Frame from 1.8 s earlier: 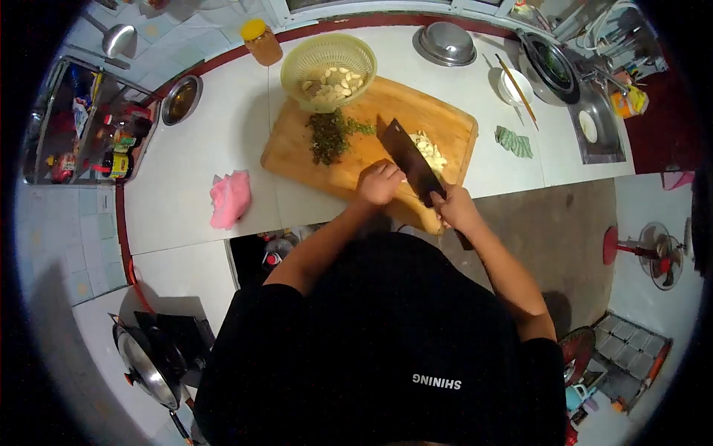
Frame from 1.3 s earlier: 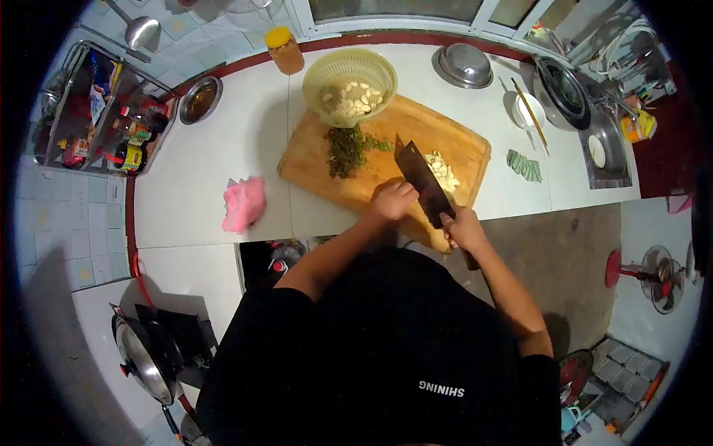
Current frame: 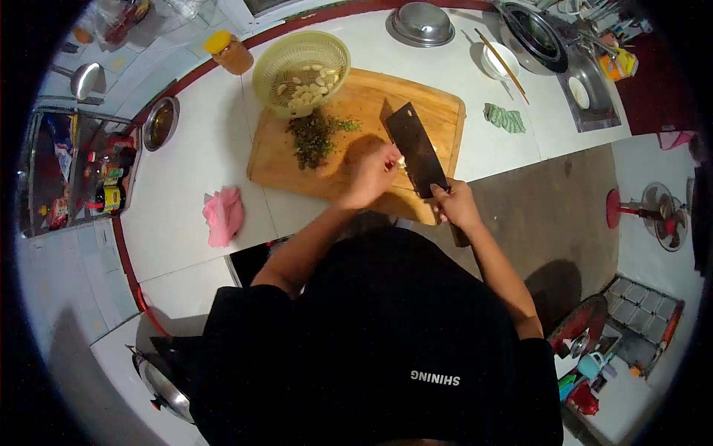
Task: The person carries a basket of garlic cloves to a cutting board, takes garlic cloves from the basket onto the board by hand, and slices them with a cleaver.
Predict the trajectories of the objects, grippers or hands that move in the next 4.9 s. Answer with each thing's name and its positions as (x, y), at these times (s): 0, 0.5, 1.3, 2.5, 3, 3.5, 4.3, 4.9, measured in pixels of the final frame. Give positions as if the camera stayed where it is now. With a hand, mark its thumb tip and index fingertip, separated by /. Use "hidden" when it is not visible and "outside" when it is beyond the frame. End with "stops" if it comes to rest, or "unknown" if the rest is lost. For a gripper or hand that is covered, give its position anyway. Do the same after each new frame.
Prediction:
cleaver with dark blade: (421, 158) (409, 173) (401, 175) (402, 173) (402, 173) (400, 173) (406, 166) (415, 161)
peeled garlic clove: (400, 163) (385, 173) (392, 177) (389, 179) hidden hidden hidden hidden
left hand: (396, 165)/(396, 156) (383, 176)/(384, 169) (387, 181)/(387, 176) (385, 180)/(384, 177) (384, 179)/(384, 176) (381, 181)/(383, 176) (321, 71)/(321, 66) (331, 58)/(328, 57)
right hand: (433, 185)/(434, 196) (431, 197)/(432, 201) (425, 200)/(428, 191) (422, 197)/(426, 192) (420, 198)/(424, 191) (419, 196)/(422, 185) (426, 191)/(427, 188) (430, 188)/(431, 196)

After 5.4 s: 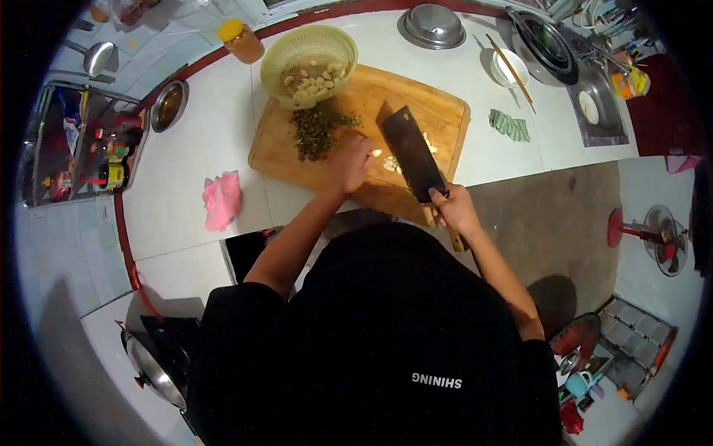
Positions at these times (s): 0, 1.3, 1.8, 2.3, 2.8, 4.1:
cleaver with dark blade: (419, 162) (401, 167) (399, 168) (400, 170) (400, 172) (401, 166)
peeled garlic clove: (377, 153) (387, 172) (388, 173) (386, 173) (385, 174) hidden
left hand: (371, 156)/(373, 148) (382, 173)/(384, 169) (381, 176)/(384, 171) (382, 175)/(382, 171) (383, 174)/(382, 170) (356, 130)/(356, 125)
right hand: (429, 191)/(431, 199) (423, 193)/(427, 189) (419, 194)/(424, 186) (420, 195)/(424, 187) (419, 198)/(424, 195) (420, 192)/(421, 194)

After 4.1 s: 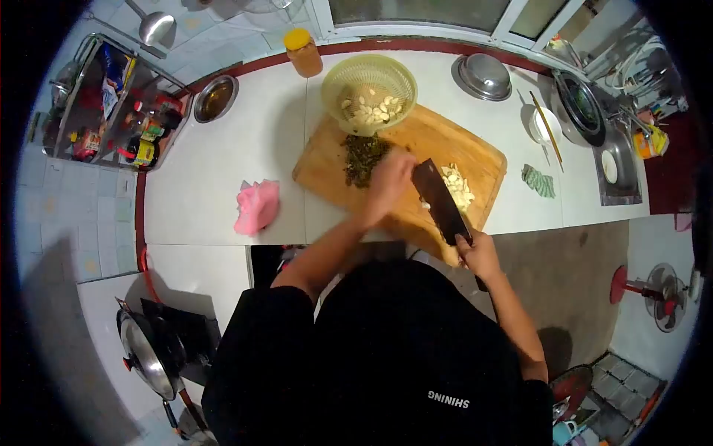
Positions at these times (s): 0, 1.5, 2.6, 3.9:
left hand: (410, 168)/(411, 163) (426, 213)/(429, 206) (426, 212)/(428, 208) (420, 215)/(422, 213)
right hand: (458, 235)/(458, 237) (460, 236)/(465, 234) (460, 238)/(464, 230) (457, 239)/(458, 219)

